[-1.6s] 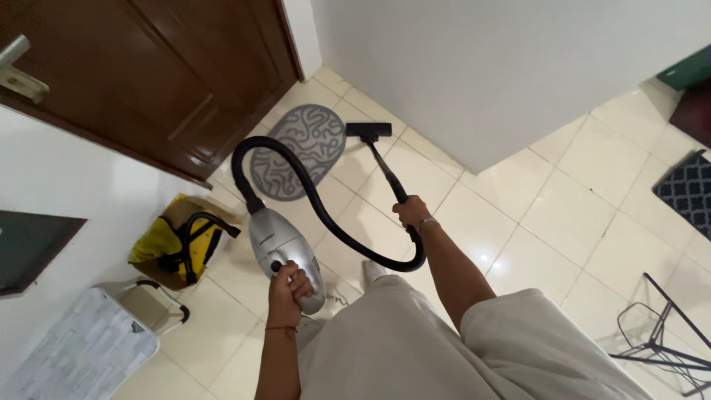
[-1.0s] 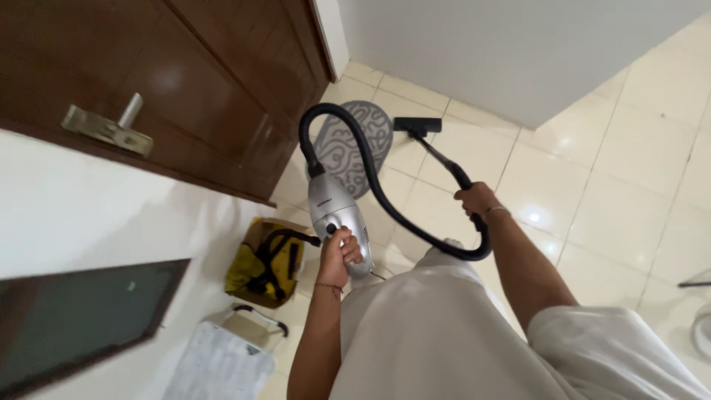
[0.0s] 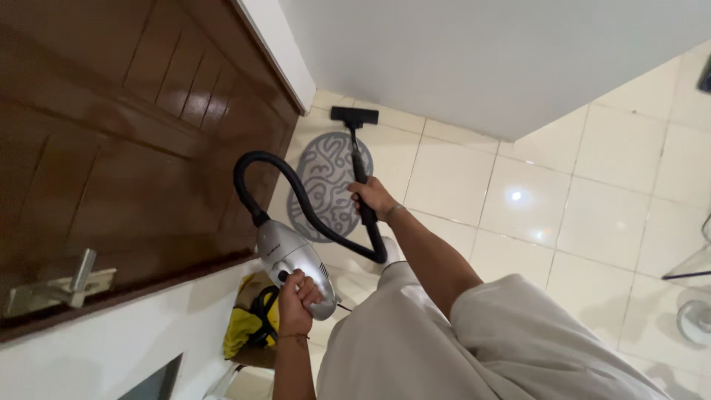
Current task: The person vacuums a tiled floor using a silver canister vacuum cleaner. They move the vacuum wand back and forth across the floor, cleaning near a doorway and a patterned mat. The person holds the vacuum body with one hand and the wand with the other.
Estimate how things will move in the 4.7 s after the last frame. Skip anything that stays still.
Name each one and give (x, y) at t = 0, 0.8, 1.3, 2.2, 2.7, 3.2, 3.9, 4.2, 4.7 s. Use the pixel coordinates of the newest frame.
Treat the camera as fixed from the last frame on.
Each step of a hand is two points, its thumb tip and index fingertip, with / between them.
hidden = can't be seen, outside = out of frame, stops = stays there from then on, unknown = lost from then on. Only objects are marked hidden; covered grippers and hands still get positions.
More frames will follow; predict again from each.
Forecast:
silver canister vacuum body: (292, 264) (283, 290) (312, 324) (411, 327) (404, 372) outside outside outside outside
black vacuum wand with floor nozzle: (358, 162) (383, 195) (432, 251) (471, 202) (486, 260) (518, 332) (529, 244) (534, 261) (500, 358)
left hand: (301, 272)/(298, 285) (294, 302)/(290, 314) (321, 336)/(313, 349) (420, 337)/(418, 352) (416, 385)/(412, 394) outside outside outside outside
right hand: (348, 186)/(352, 191) (375, 216)/(378, 222) (441, 290)/(454, 287) (470, 253)/(473, 254) (487, 300)/(492, 299) (535, 372)/(541, 369) (544, 288)/(548, 285) (564, 311)/(569, 308) outside

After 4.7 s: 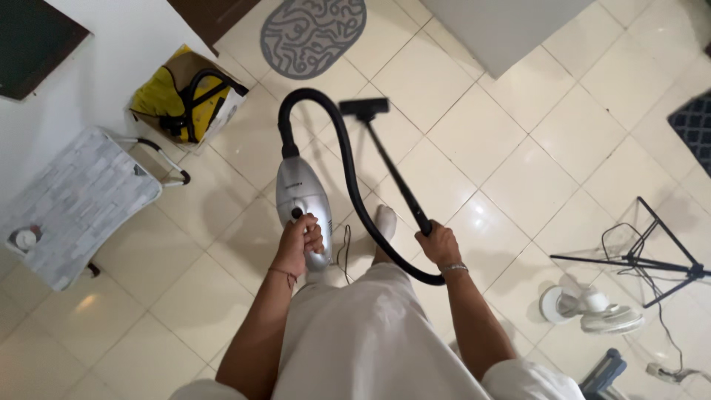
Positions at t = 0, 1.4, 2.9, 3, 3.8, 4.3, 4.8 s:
silver canister vacuum body: (302, 207) (353, 178) (531, 94) (536, 89) (580, 92) (568, 96) (522, 120)
black vacuum wand with floor nozzle: (394, 173) (483, 206) (605, 95) (617, 83) (615, 92) (636, 57) (604, 127)
left hand: (314, 219)/(305, 231) (361, 194)/(350, 202) (534, 109)/(523, 116) (541, 104)/(530, 111) (586, 104)/(579, 111) (573, 108)/(563, 114) (524, 135)/(511, 143)
right hand: (419, 232)/(427, 231) (481, 248)/(483, 256) (582, 138)/(586, 144) (594, 125)/(598, 132) (605, 149)/(605, 154) (617, 106)/(618, 112) (590, 182)/(588, 189)

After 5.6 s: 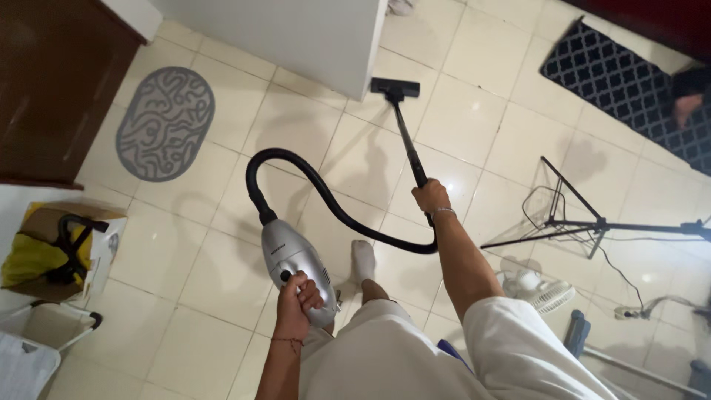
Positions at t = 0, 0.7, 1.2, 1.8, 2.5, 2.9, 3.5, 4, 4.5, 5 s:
silver canister vacuum body: (294, 269) (176, 334) (120, 339) (84, 300) (74, 258) (152, 249) (266, 207) (284, 159) (304, 129) (350, 145)
black vacuum wand with floor nozzle: (408, 142) (316, 223) (229, 218) (208, 143) (263, 226) (335, 224) (387, 164) (391, 101) (401, 99) (431, 49)
left hand: (303, 277)/(299, 289) (189, 341)/(185, 356) (135, 345)/(133, 360) (99, 306)/(96, 320) (84, 273)/(78, 282) (158, 267)/(147, 275) (272, 227)/(262, 234) (294, 181)/(283, 191) (313, 145)/(305, 155) (363, 158)/(357, 167)
right hand: (415, 192)/(422, 195) (331, 270)/(338, 271) (262, 260)/(272, 260) (233, 182)/(244, 184) (269, 275)/(277, 281) (332, 273)/(335, 280) (386, 213)/(389, 219) (391, 153)/(395, 158) (402, 158)/(407, 159) (437, 93)/(441, 99)

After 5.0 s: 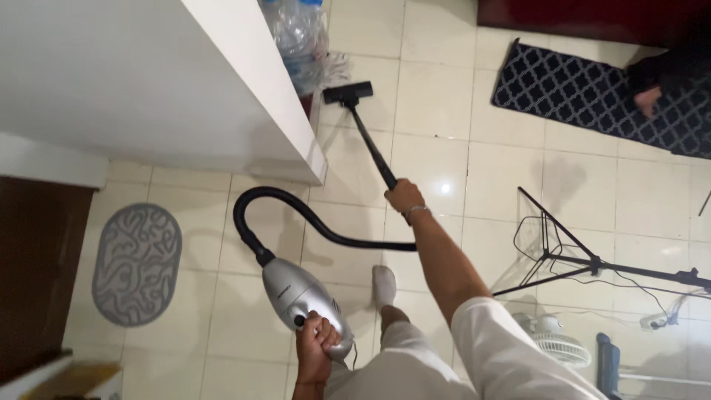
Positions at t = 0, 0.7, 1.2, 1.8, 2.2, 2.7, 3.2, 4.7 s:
silver canister vacuum body: (302, 306) outside outside outside outside outside outside outside
black vacuum wand with floor nozzle: (371, 147) (367, 285) (258, 373) (179, 329) (165, 347) outside (94, 342) (42, 346)
left hand: (320, 316)/(315, 330) outside outside outside outside outside outside outside
right hand: (389, 192)/(395, 192) (396, 340)/(403, 339) outside/(312, 399) (227, 357)/(235, 354) (207, 374)/(218, 368) outside (119, 374)/(133, 375) (51, 390)/(68, 388)

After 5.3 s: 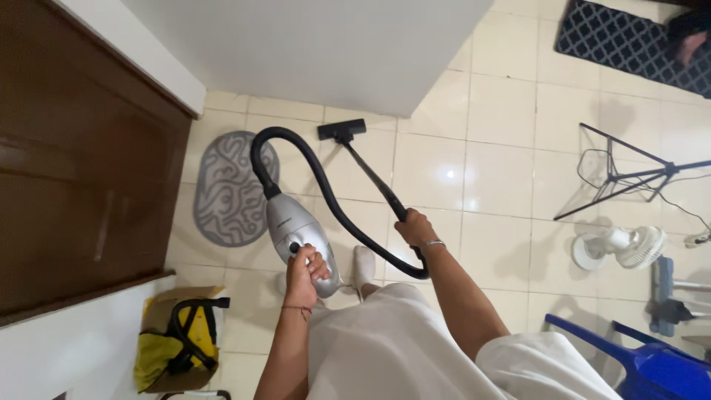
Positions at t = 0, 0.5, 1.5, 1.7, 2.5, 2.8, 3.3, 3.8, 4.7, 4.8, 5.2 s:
silver canister vacuum body: (299, 240) (369, 253) (481, 184) (485, 175) (474, 195) (467, 242) (406, 359) (372, 364) (287, 377) (283, 391) outside
black vacuum wand with floor nozzle: (373, 178) (473, 204) (511, 99) (512, 109) (500, 89) (508, 148) (448, 240) (387, 206) (360, 221) (366, 245) (346, 333)
left hand: (313, 251)/(309, 262) (382, 266)/(376, 279) (493, 197)/(490, 205) (497, 187)/(494, 196) (489, 204)/(488, 215) (480, 251)/(479, 263) (425, 364)/(425, 378) (389, 364)/(392, 379) (305, 383)/(305, 399) (298, 394)/outside outside
right hand: (399, 224)/(406, 223) (487, 250)/(490, 255) (526, 142)/(533, 142) (538, 160)/(544, 159) (520, 135)/(526, 135) (535, 199)/(538, 197) (491, 275)/(491, 266) (424, 241)/(427, 234) (399, 260)/(403, 256) (404, 283)/(408, 278) (399, 366)/(400, 355)

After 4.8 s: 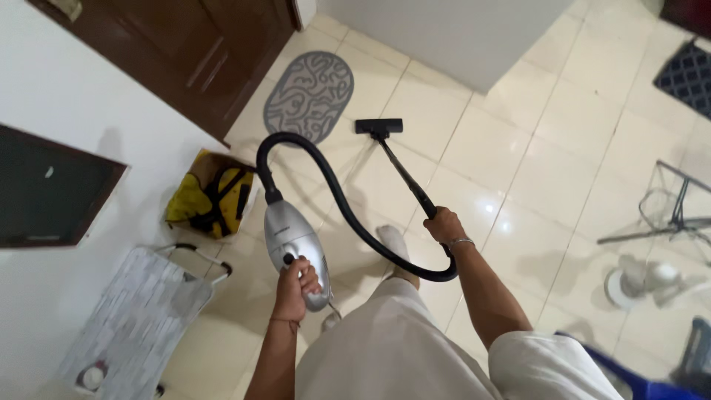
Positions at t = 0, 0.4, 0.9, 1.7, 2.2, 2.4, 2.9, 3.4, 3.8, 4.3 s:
silver canister vacuum body: (294, 250) (274, 299) (283, 303) (375, 206) (473, 150) (484, 143) (491, 98) (529, 101) (550, 114) (483, 172)
black vacuum wand with floor nozzle: (403, 173) (359, 243) (360, 224) (455, 142) (538, 165) (551, 166) (566, 108) (582, 50) (578, 77) (569, 140)
left hand: (306, 258)/(300, 272) (287, 311)/(281, 324) (297, 314)/(293, 326) (384, 225)/(375, 236) (481, 163)/(469, 174) (491, 158)/(480, 165) (497, 111)/(487, 118) (539, 113)/(534, 120) (559, 125)/(552, 134) (493, 184)/(486, 196)
right hand: (427, 219)/(432, 218) (397, 288)/(400, 281) (393, 269)/(400, 264) (460, 187)/(469, 193) (540, 212)/(547, 222) (547, 210)/(554, 219) (562, 153)/(561, 160) (581, 96)/(584, 98) (583, 127)/(585, 128) (579, 185)/(580, 189)

